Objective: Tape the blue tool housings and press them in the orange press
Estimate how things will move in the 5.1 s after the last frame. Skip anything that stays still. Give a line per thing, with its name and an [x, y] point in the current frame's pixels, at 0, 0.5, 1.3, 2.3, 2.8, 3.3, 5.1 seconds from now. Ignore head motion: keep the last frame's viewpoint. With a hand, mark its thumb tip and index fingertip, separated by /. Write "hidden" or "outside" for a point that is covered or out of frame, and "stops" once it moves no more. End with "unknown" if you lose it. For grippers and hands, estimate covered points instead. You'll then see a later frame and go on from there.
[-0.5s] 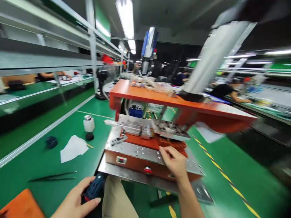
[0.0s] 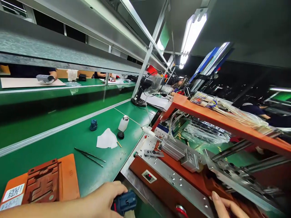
blue tool housing: [124, 203] [123, 198] [121, 197] [149, 192] [165, 189] [238, 188] hidden
blue tool housing: hidden hidden hidden hidden [219, 179] [269, 217] hidden
left hand: outside/[125, 204] outside/[126, 202] [122, 212]/[128, 192] unknown

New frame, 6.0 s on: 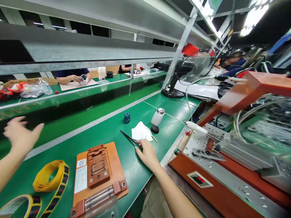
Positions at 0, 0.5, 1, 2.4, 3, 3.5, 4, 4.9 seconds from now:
blue tool housing: [127, 118] [126, 113] [107, 140] [97, 162] stops
black tweezers: [131, 140] [132, 141] [132, 142] [131, 140] [130, 140] [134, 134] [138, 133] [81, 141]
yellow roll of label tape: [43, 191] [43, 191] [43, 191] [43, 191] [43, 191] [38, 193] [38, 192] outside
clear hinged jig lid: [101, 212] [101, 212] [101, 212] [92, 185] [98, 180] stops
right hand: [137, 147]/[136, 143] [137, 147]/[137, 143] [138, 144]/[137, 142] [133, 147]/[134, 143] [134, 147]/[135, 145] [139, 143]/[139, 141] [141, 142]/[140, 140] [62, 156]/[70, 149]

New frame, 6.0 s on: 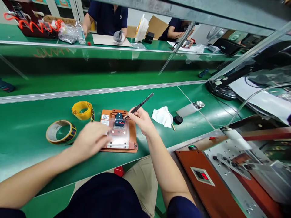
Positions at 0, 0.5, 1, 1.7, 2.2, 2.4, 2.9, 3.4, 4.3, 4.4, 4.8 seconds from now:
black tweezers: [138, 107] [136, 107] [137, 107] [137, 108] [138, 109] [138, 109] [138, 109] [157, 106] [148, 125] stops
clear hinged jig lid: [118, 134] [118, 134] [118, 134] [118, 134] [118, 134] [118, 134] [118, 134] [120, 133] [116, 165] stops
left hand: [109, 136]/[110, 128] [114, 149]/[121, 141] [114, 148]/[121, 141] [114, 147]/[121, 141] [114, 147]/[121, 141] [115, 148]/[121, 141] [118, 148]/[121, 130] [120, 148]/[122, 125] [114, 175]/[121, 171] stops
right hand: [128, 113]/[129, 112] [127, 113]/[129, 113] [127, 113]/[129, 113] [128, 114]/[129, 113] [127, 115]/[129, 114] [128, 115]/[129, 114] [127, 115]/[129, 114] [146, 108]/[146, 107] [124, 131]/[119, 127] [124, 130]/[118, 126] [122, 127]/[116, 125]

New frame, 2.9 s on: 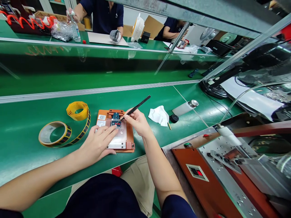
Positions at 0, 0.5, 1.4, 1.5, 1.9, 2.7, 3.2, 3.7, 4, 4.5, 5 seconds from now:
blue tool housing: [116, 120] [116, 120] [116, 120] [116, 120] [116, 121] [115, 127] [136, 137] [127, 138] [120, 138] [121, 135] [122, 134]
black tweezers: [135, 108] [154, 106] [145, 124] stops
clear hinged jig lid: [116, 134] [117, 133] [114, 165] [115, 165] [115, 166] [112, 169] stops
left hand: [115, 149]/[118, 130] [117, 148]/[118, 125] [111, 176]/[119, 172] [111, 177]/[119, 173] [111, 177]/[119, 174] [112, 127]/[114, 115] [136, 132]/[136, 119] [132, 127]/[131, 123] [127, 124]/[124, 129] [126, 120]/[122, 126] [128, 119]/[126, 124]
right hand: [124, 115]/[126, 114] [143, 107]/[143, 107] [122, 131]/[115, 127] [121, 130]/[115, 126] [119, 127]/[113, 125] [112, 140]/[119, 126] [136, 139]/[136, 138] [136, 131]/[124, 138] [128, 138]/[120, 141] [116, 144]/[117, 133] [119, 146]/[123, 131]

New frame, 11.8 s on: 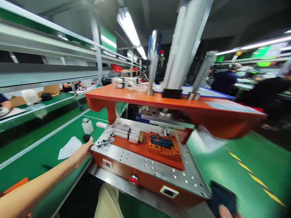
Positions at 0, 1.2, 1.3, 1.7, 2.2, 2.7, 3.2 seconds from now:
black tweezers: hidden hidden [54, 171] [54, 168] [53, 167] [61, 160] [74, 160]

